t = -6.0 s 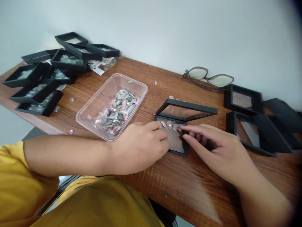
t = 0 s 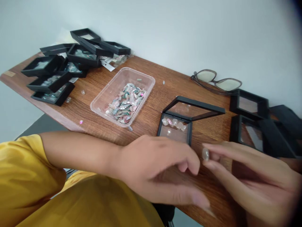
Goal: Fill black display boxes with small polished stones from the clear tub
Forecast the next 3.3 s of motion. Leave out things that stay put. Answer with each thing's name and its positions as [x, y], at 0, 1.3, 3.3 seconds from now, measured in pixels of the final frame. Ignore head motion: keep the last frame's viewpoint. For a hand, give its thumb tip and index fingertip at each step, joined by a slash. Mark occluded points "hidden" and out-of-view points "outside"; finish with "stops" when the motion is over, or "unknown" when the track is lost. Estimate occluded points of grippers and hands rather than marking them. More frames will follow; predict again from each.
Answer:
left hand: [201, 209]/[194, 178] [171, 169]/[181, 140] [167, 163]/[184, 136]
right hand: [203, 157]/[201, 147] [183, 141]/[175, 134] [182, 150]/[177, 147]

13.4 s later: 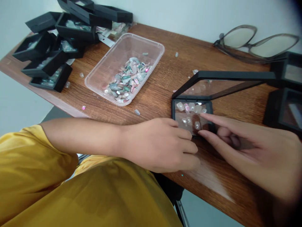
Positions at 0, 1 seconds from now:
left hand: [190, 163]/[184, 160] [189, 170]/[185, 162]
right hand: [207, 133]/[202, 114] [205, 127]/[199, 119]

